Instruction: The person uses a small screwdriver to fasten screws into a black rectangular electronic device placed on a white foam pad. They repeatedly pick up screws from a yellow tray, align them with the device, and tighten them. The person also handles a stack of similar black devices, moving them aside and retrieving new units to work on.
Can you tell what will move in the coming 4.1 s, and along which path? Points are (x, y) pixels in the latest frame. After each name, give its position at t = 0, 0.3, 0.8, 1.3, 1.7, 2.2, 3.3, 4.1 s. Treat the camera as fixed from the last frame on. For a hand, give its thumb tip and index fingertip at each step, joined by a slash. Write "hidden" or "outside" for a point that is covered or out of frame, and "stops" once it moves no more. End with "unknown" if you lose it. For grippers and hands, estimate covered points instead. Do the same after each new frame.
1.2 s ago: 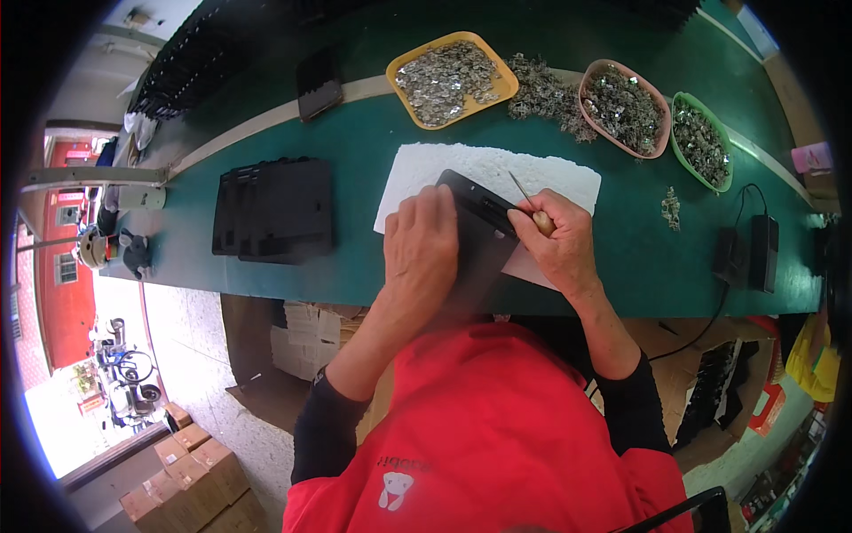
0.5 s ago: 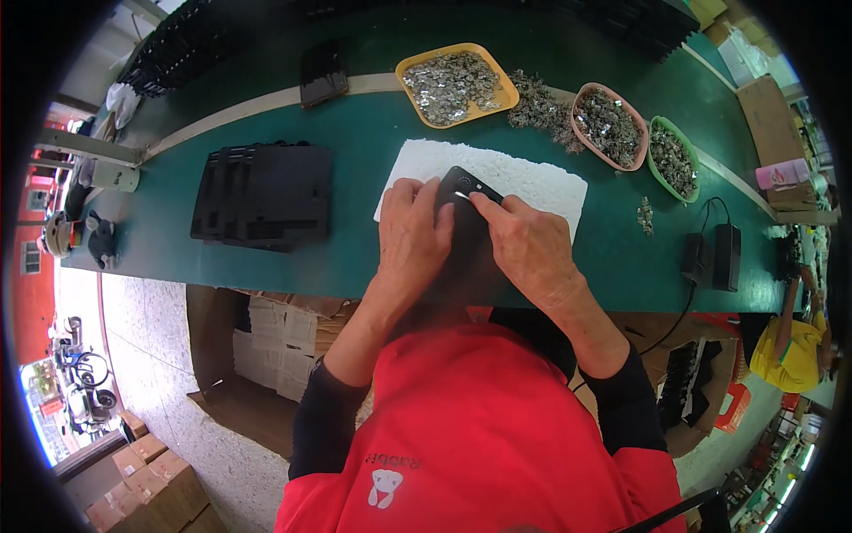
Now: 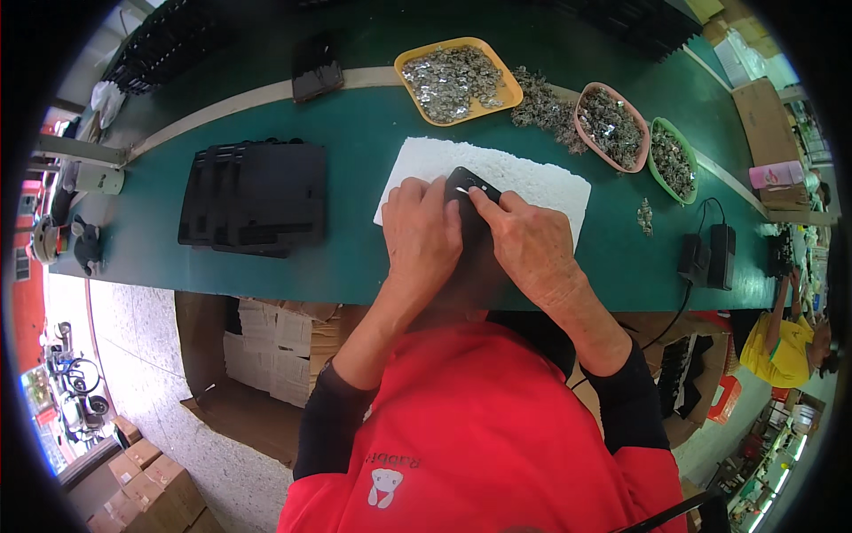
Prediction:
black rectangular plastic device panel: (474, 240) (474, 243) (463, 237) (470, 207) (437, 208) stops
small screwdriver with yellow handle: (469, 193) (465, 193) (500, 191) (536, 190) (543, 221) (501, 223) (493, 231) (572, 206)
left hand: (450, 205)/(443, 179) (453, 202)/(446, 182) (449, 186)/(441, 179) (458, 156)/(451, 150) (485, 248)/(494, 228) (481, 239)/(482, 212) (481, 240)/(477, 226) (492, 236)/(477, 197)
right hand: (497, 220)/(478, 192) (493, 223)/(475, 192) (483, 216)/(477, 199) (547, 205)/(536, 190) (552, 234)/(540, 227) (513, 226)/(519, 228) (515, 244)/(514, 236) (557, 189)/(552, 185)

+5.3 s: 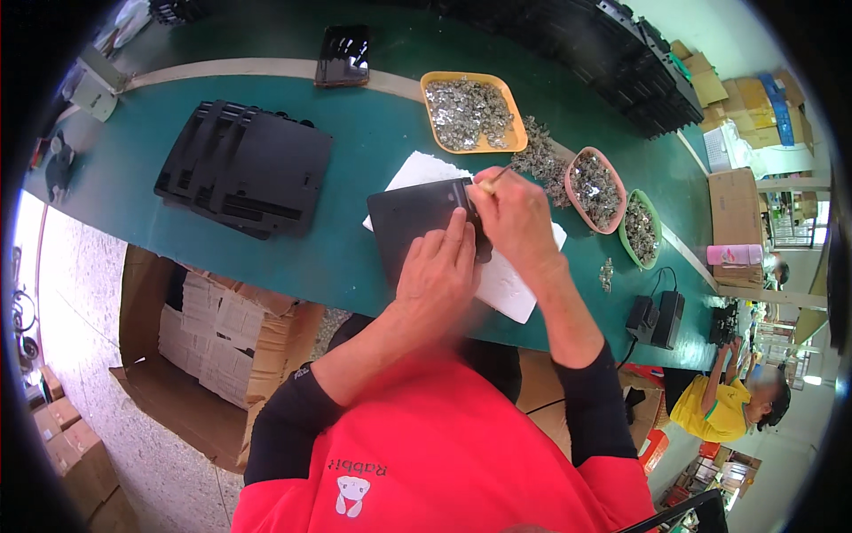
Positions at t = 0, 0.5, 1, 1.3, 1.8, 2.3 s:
small screwdriver with yellow handle: (493, 183) (482, 160) (505, 201) (498, 165) (527, 190) (507, 225)
left hand: (469, 262)/(469, 222) (478, 266)/(471, 222) (476, 262)/(475, 221) (482, 258)/(478, 221) (470, 259)/(471, 220) (416, 288)/(439, 257)
right hand: (475, 190)/(484, 186) (469, 156)/(474, 159) (482, 190)/(481, 192) (484, 163)/(487, 165) (510, 182)/(502, 188) (497, 231)/(489, 229)

